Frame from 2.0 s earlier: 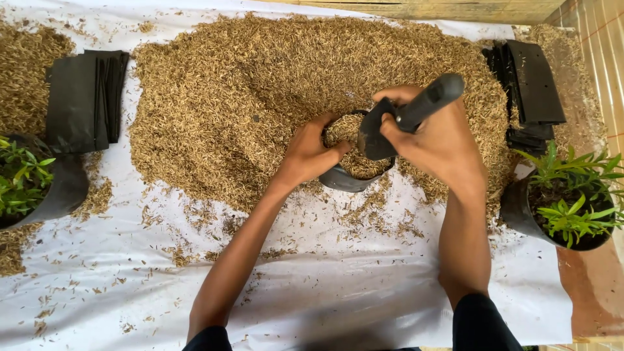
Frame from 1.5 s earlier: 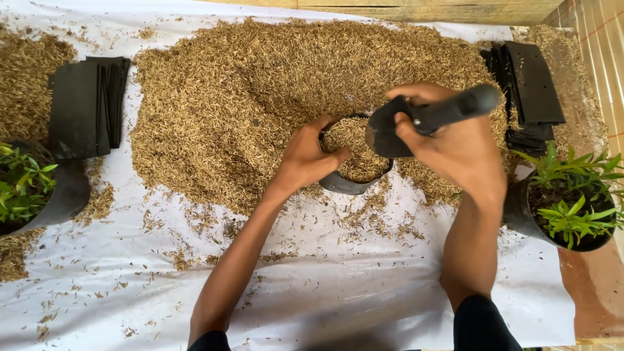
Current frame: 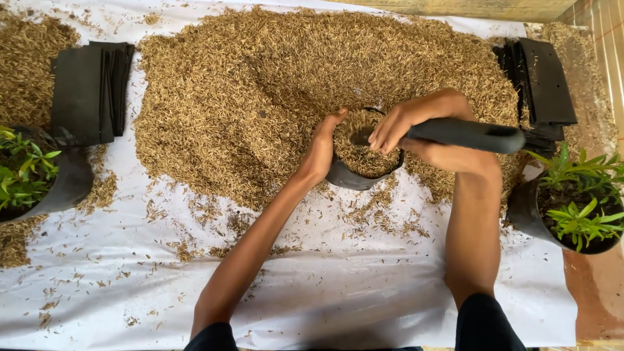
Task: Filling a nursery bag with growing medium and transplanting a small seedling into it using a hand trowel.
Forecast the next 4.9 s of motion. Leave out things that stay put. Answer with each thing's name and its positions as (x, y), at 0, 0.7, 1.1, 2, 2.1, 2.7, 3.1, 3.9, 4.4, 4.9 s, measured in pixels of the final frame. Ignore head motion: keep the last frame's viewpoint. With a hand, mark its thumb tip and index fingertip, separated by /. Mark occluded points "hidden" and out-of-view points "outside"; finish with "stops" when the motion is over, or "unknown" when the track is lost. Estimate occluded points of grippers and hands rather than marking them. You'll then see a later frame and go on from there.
black hand trowel: (414, 133) (414, 135) (411, 143) (407, 140) (407, 147) (421, 153) (484, 127) (406, 152) stops
small green seedling: hidden hidden hidden hidden hidden hidden hidden hidden (600, 176) (543, 172)
left hand: (333, 117)/(348, 110) (348, 137)/(360, 108) (352, 141)/(363, 109) (357, 146)/(374, 108) (355, 145)/(373, 108) (349, 144)/(368, 104) (352, 142)/(365, 104) (358, 139)/(371, 105) (407, 190)/(412, 192) (498, 226)/(526, 203)
right hand: (405, 144)/(395, 148) (395, 146)/(384, 136) (394, 152)/(375, 144) (393, 148)/(380, 154) (395, 160)/(384, 165) (409, 160)/(397, 169) (456, 125)/(450, 105) (411, 158)/(415, 141) (600, 221)/(613, 207) (573, 209)/(560, 189)

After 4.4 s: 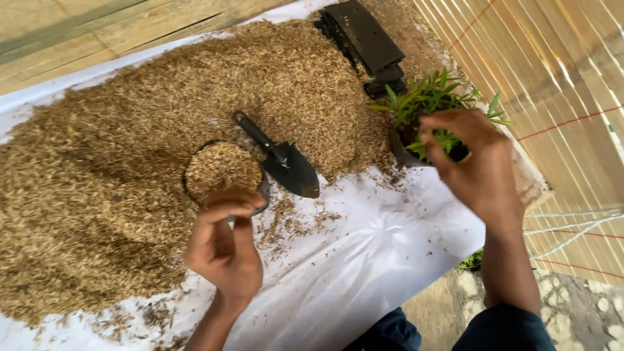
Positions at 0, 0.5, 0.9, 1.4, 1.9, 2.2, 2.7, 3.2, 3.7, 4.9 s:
black hand trowel: (278, 156) (278, 156) (278, 156) (278, 156) (278, 156) (278, 156) (278, 156) (278, 156) (275, 157) (284, 141)
small green seedling: (402, 105) (382, 114) (391, 104) (425, 88) (409, 71) (242, 110) (174, 148) (199, 149) (214, 143) (217, 143)
left hand: (248, 211)/(258, 208) (374, 178)/(381, 148) (386, 177)/(392, 138) (383, 174)/(388, 139) (328, 188)/(336, 161) (219, 180)/(205, 142) (182, 179)/(154, 132) (196, 175)/(184, 139) (200, 172)/(199, 153) (210, 173)/(211, 164)
right hand: (423, 140)/(421, 126) (417, 132)/(401, 120) (417, 119)/(404, 117) (427, 110)/(430, 102) (397, 105)/(391, 87) (254, 147)/(250, 137) (195, 168)/(175, 164) (208, 167)/(195, 158) (252, 134)/(233, 119) (272, 155)/(267, 147)

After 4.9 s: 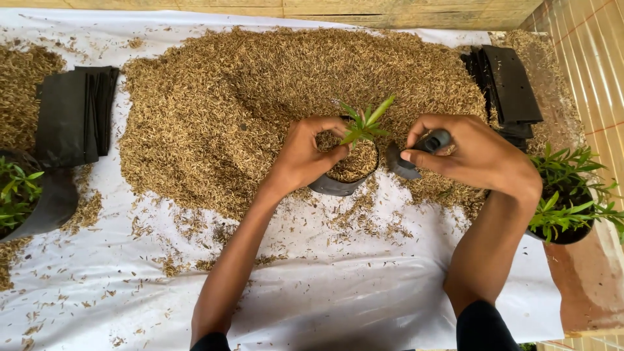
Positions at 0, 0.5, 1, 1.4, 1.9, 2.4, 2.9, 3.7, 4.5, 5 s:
black hand trowel: (417, 152) (430, 157) (417, 143) (415, 128) (381, 105) (334, 115) (312, 114) (340, 99) (434, 96) (429, 112)
small green seedling: (364, 127) (357, 123) (360, 124) (366, 127) (368, 126) (369, 127) (363, 137) (347, 138) (334, 128) (334, 125)
left hand: (344, 148)/(353, 141) (342, 149)/(352, 136) (343, 149)/(353, 137) (344, 151)/(354, 142) (344, 149)/(354, 141) (345, 150)/(355, 143) (341, 152)/(349, 143) (339, 152)/(351, 142) (327, 151)/(337, 140) (326, 150)/(336, 135)
right hand: (412, 158)/(411, 150) (444, 171)/(427, 151) (449, 157)/(425, 136) (438, 145)/(428, 126) (412, 119)/(394, 99) (355, 122)/(342, 117) (330, 112)/(327, 109) (371, 84)/(363, 85) (474, 68)/(464, 73) (474, 75)/(466, 79)

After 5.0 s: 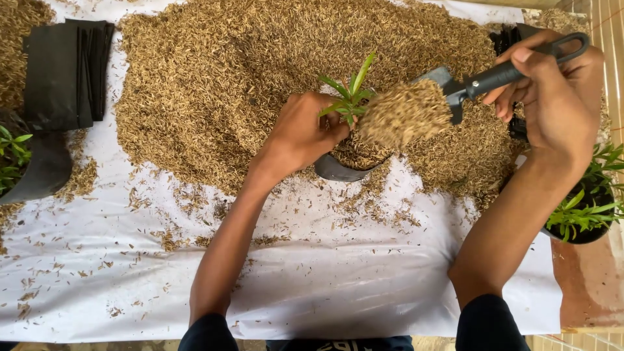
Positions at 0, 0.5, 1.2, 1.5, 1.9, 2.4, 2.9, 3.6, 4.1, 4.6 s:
black hand trowel: (460, 94) (482, 91) (453, 93) (444, 83) (421, 86) (431, 96) (414, 108) (486, 75) (457, 75) (420, 70)
left hand: (340, 129)/(351, 114) (343, 131)/(354, 118) (341, 134)/(350, 128) (340, 134)/(356, 112) (340, 136)/(353, 121) (347, 132)/(354, 121) (349, 133)/(356, 125) (345, 132)/(350, 121) stops
right hand: (523, 53)/(513, 57) (573, 44)/(540, 54) (502, 47)/(492, 55) (486, 44)/(478, 59) (452, 49)/(443, 65) (457, 62)/(449, 70) (436, 68)/(432, 76) (549, 45)/(543, 45) (490, 49)/(483, 64) (449, 52)/(442, 66)

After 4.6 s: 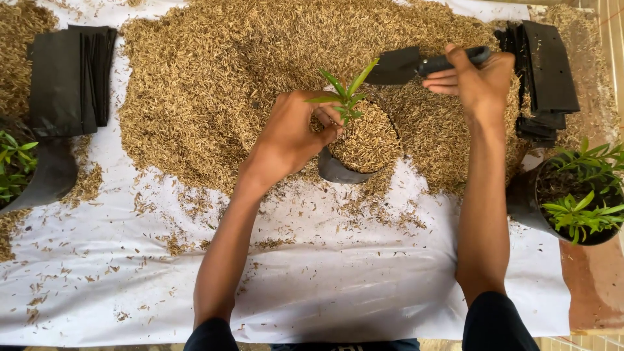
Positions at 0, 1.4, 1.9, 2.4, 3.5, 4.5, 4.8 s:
black hand trowel: (421, 65) (366, 67) (390, 80) (391, 86) (385, 74) (374, 73) (406, 73)
small green seedling: (347, 100) (371, 106) (371, 108) (369, 107) (368, 108) stops
left hand: (332, 131)/(345, 118) (349, 129)/(362, 95) (351, 122)/(364, 99) (348, 124)/(364, 99) (346, 121)/(361, 100) (348, 124)/(359, 93) (345, 125)/(358, 99)
right hand: (451, 46)/(444, 61) (408, 55)/(395, 55) (434, 60)/(419, 61) (429, 63)/(414, 62) (429, 62)/(414, 53) (420, 61)/(403, 51) (453, 44)/(433, 54)

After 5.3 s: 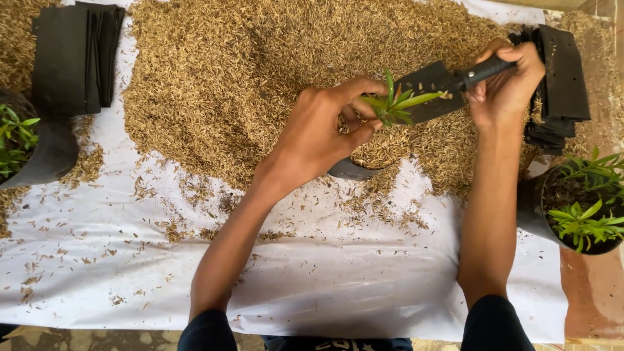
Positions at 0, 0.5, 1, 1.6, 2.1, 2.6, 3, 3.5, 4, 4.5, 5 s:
black hand trowel: (454, 82) (450, 89) (443, 85) (405, 87) (396, 83) (404, 79) (400, 82) (402, 80) (457, 72) (469, 89) (449, 101)
small green seedling: (391, 108) (388, 103) (388, 107) (389, 109) (384, 106) (381, 106) (381, 108) (382, 108) (382, 109) (380, 98) (381, 102)
left hand: (363, 126)/(382, 87) (363, 123)/(381, 83) (367, 120)/(382, 92) (365, 125)/(385, 81) (361, 122)/(380, 70) (361, 122)/(376, 59) (364, 121)/(376, 53) (364, 120)/(374, 51) (366, 122)/(381, 56) (366, 117)/(381, 64) (364, 118)/(383, 79)
right hand: (510, 44)/(487, 64) (500, 50)/(487, 70) (497, 51)/(479, 68) (451, 57)/(436, 69) (441, 58)/(428, 67) (453, 54)/(440, 67) (446, 57)/(434, 66) (453, 56)/(440, 67) (526, 45)/(508, 59) (526, 54)/(506, 70) (500, 62)/(482, 79)

